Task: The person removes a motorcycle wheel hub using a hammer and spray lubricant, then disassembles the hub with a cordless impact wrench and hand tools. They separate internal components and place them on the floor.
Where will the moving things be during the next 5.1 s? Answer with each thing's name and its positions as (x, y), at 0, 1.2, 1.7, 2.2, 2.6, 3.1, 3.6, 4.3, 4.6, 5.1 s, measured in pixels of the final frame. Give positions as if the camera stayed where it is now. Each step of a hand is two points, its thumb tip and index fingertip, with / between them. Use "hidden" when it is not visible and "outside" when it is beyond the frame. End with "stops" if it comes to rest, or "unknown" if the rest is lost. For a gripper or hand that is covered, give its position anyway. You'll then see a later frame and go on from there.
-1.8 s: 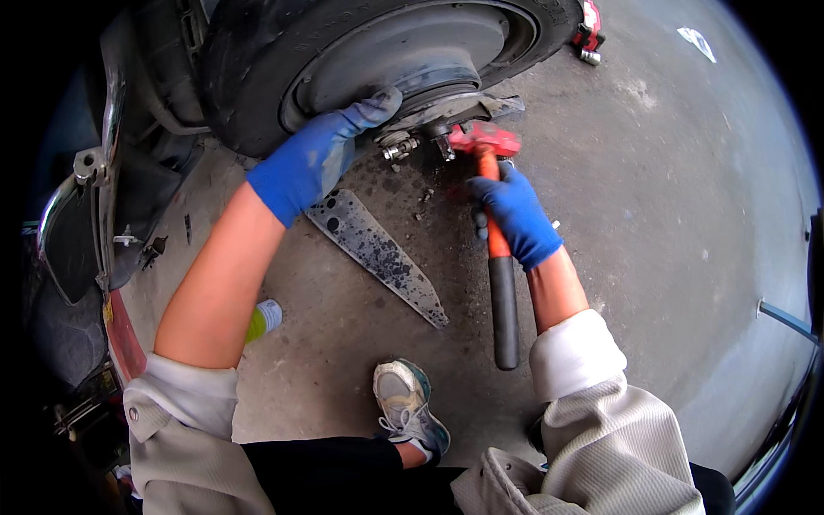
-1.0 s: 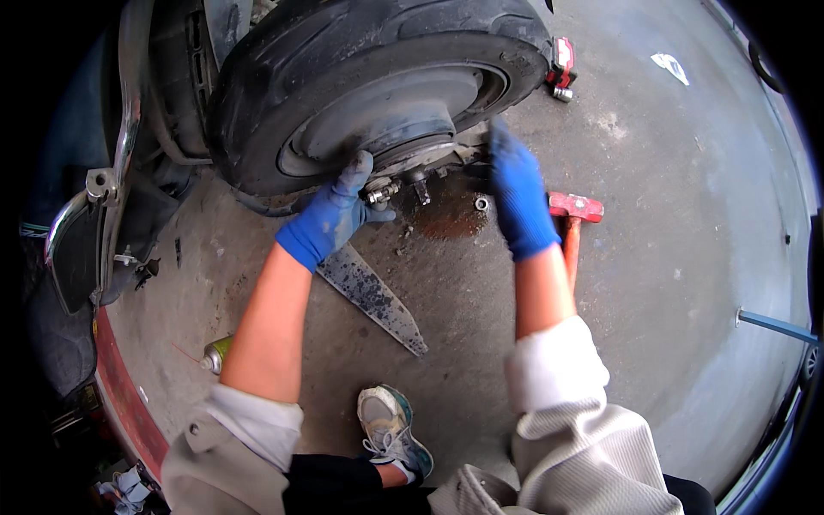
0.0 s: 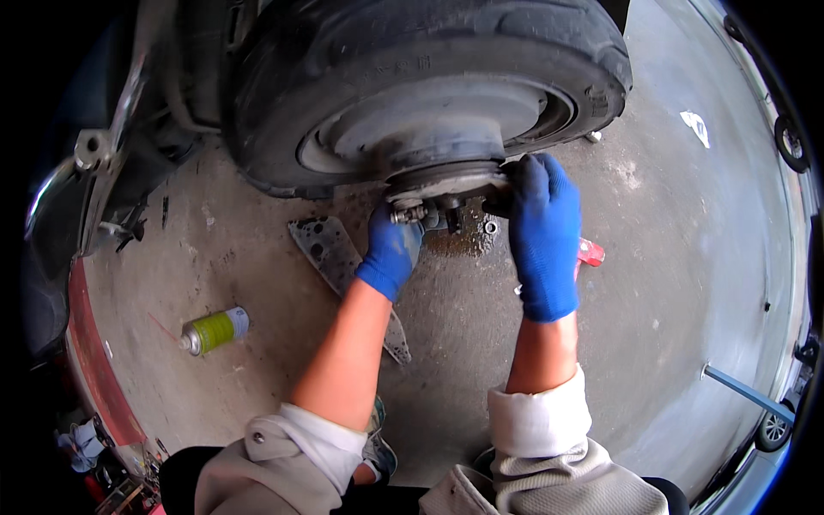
round drum brake backing plate with lever: (447, 188) (462, 188) (450, 192) (452, 190) (453, 193) (452, 200) (460, 283) (279, 397) (244, 469) (238, 437)
pair of curved brake shoes: hidden hidden hidden (450, 168) (450, 173) (451, 176) (458, 257) (268, 385) (233, 463) (229, 431)
left hand: (388, 187)/(415, 175) (442, 195)/(403, 196) (434, 195)/(409, 191) (430, 198)/(418, 182) (440, 211)/(407, 195) (445, 220)/(409, 183) (449, 307)/(423, 264) (238, 488)/(163, 392) outside/(174, 473) (232, 470)/(205, 422)
right hand: (522, 165)/(503, 179) (492, 178)/(476, 170) (507, 173)/(480, 179) (491, 181)/(479, 176) (517, 182)/(498, 187) (511, 184)/(490, 182) (503, 234)/(488, 247) (345, 338)/(308, 319) (296, 402)/(254, 387) (308, 445)/(283, 412)

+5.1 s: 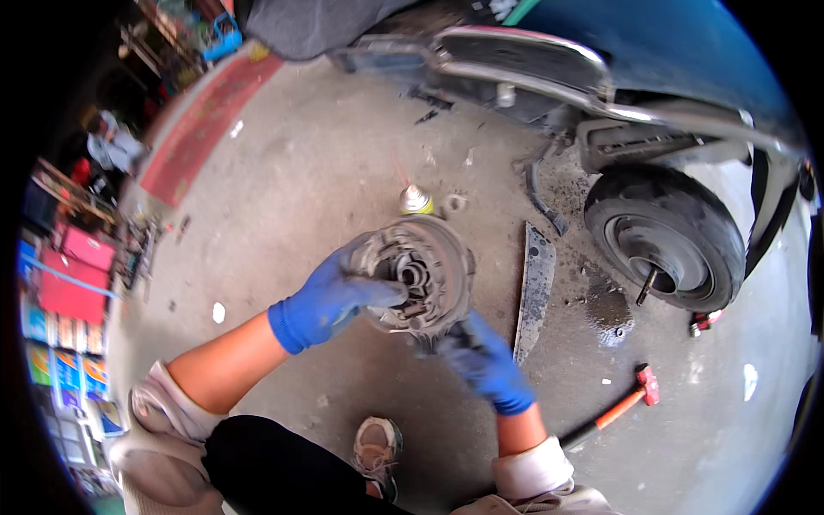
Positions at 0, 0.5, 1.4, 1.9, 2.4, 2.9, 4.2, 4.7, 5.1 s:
round drum brake backing plate with lever: (415, 277) (379, 342) (395, 427) (387, 354) (395, 364) (413, 385) (509, 331) stops
pair of curved brake shoes: (415, 267) (387, 340) (390, 430) (395, 352) (377, 364) (364, 301) hidden (402, 301) (402, 301)
red and grey cordless impact wrench: (706, 318) (706, 318) (706, 318) (706, 318) (706, 318) (706, 318) (706, 318) (682, 290) (694, 376)
left hand: (392, 287)/(405, 240) (380, 337)/(391, 286) (386, 449)/(401, 415) (402, 401)/(394, 353) (389, 395)/(384, 345) (364, 314)/(368, 285) (411, 312)/(412, 303) (605, 385)/(600, 370) (682, 397)/(669, 386)
right hand: (461, 336)/(454, 302) (425, 327)/(424, 338) (423, 458)/(431, 425) (404, 390)/(417, 347) (420, 396)/(442, 347) (439, 371)/(436, 389) (713, 329)/(717, 326) (688, 286)/(689, 282) (690, 385)/(703, 377)

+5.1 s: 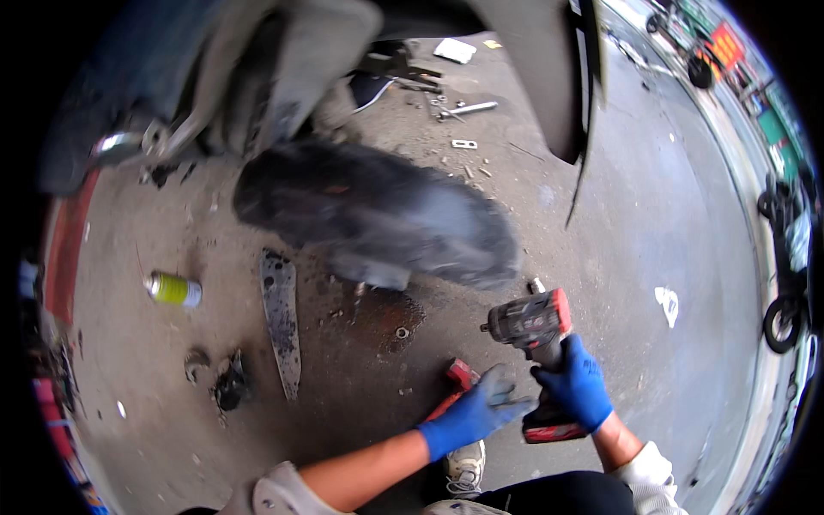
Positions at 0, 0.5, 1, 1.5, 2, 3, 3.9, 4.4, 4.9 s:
round drum brake backing plate with lever: (230, 385) (230, 385) (230, 385) (230, 385) (230, 385) hidden (246, 383) (280, 381) (280, 383)
red and grey cordless impact wrench: (547, 354) (439, 395) (370, 416) (314, 427) (271, 433) (198, 449) (189, 440) (199, 461) (202, 459)
long slim steel socket: hidden hidden (452, 86) (442, 88) (630, 161) (232, 379) (201, 374) (209, 406) (229, 415)
left hand: (522, 395)/(510, 375) (420, 422)/(434, 392) (322, 429)/(320, 409) (328, 474)/(316, 457) (288, 458)/(294, 441) (204, 461)/(211, 442) (189, 440)/(201, 428) (194, 456)/(206, 452) (198, 459)/(211, 454)
right hand: (541, 370)/(563, 352) (664, 177)/(674, 178) (521, 104)/(517, 91) (448, 100)/(443, 97) (608, 166)/(605, 179) (214, 360)/(200, 349) (233, 391)/(239, 380) (253, 416)/(248, 384) (254, 417)/(248, 392)

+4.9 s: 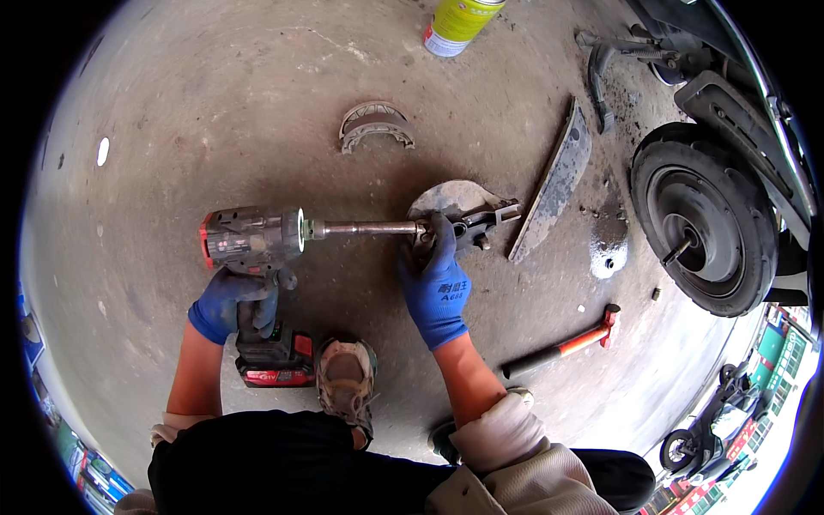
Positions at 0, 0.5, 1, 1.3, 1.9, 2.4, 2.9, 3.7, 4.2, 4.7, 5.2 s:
round drum brake backing plate with lever: (457, 221) (455, 221) (455, 221) (455, 221) (456, 219) (456, 218) (458, 218) (460, 217) (454, 218) (449, 213) (504, 278)
red and grey cordless impact wrench: (257, 286) (254, 276) (254, 277) (256, 274) (264, 280) (265, 281) (246, 279) (234, 278) (234, 278) (233, 287) (242, 300)
long slim steel socket: (369, 229) (371, 222) (371, 228) (367, 226) (372, 226) (373, 224) (334, 201) (312, 201) (312, 201) (312, 204) (315, 237)
left hand: (264, 290)/(281, 280) (259, 265)/(278, 269) (260, 287)/(278, 268) (266, 270)/(278, 249) (274, 276)/(289, 268) (275, 273)/(287, 269) (251, 261)/(267, 260) (420, 215)/(406, 208) (416, 218)/(405, 215) (219, 274)/(223, 254) (256, 327)/(247, 318)
right hand: (406, 250)/(440, 216) (409, 253)/(442, 216) (413, 255)/(441, 216) (412, 256)/(440, 215) (415, 260)/(444, 216) (422, 249)/(444, 215) (443, 239)/(444, 215) (443, 230)/(441, 214) (485, 257)/(481, 243) (403, 261)/(435, 240) (521, 278)/(524, 293)

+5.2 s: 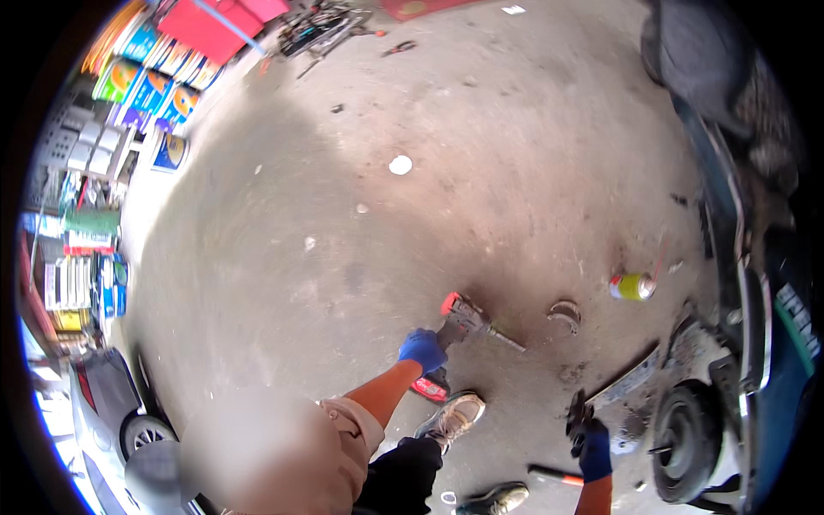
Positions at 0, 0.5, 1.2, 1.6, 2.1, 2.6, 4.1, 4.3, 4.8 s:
round drum brake backing plate with lever: (578, 418) (561, 154) outside outside (370, 11) (345, 49) stops
red and grey cordless impact wrench: (445, 337) (374, 327) (217, 293) (303, 74) (354, 24) (407, 49) hidden hidden hidden
long slim steel socket: (507, 340) (440, 312) (283, 240) (344, 49) (331, 46) (364, 77) hidden hidden hidden
left hand: (444, 357)/(436, 346) (240, 371)/(241, 366) (233, 256)/(238, 275) (305, 61)/(302, 81) (358, 18)/(362, 20) (407, 48)/(407, 49) (285, 46)/(284, 50) outside outside
right hand: (584, 422)/(580, 430) (610, 471)/(594, 487) outside outside (386, 9)/(386, 13) (379, 32)/(382, 33) outside outside (294, 9)/(292, 10)

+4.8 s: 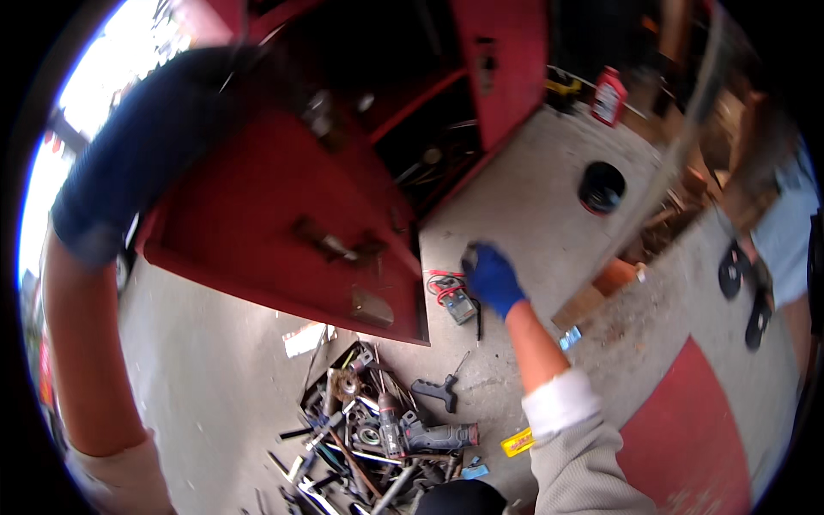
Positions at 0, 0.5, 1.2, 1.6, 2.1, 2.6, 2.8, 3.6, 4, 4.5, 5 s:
round drum brake backing plate with lever: (291, 512) (291, 512) (291, 512) (291, 512) (291, 512) (291, 512) (291, 512) (291, 512) outside outside outside
long slim steel socket: hidden hidden hidden hidden (255, 501) (255, 501) (263, 494) outside outside stops
metal stand with shiny round base: hidden hidden hidden hidden (528, 331) outside outside (269, 492) (264, 501) stops
left hand: (223, 101)/(266, 56) (226, 182)/(252, 153) (170, 221)/(183, 218) (164, 239)/(179, 244) (127, 403)/(167, 378) outside outside outside outside outside outside

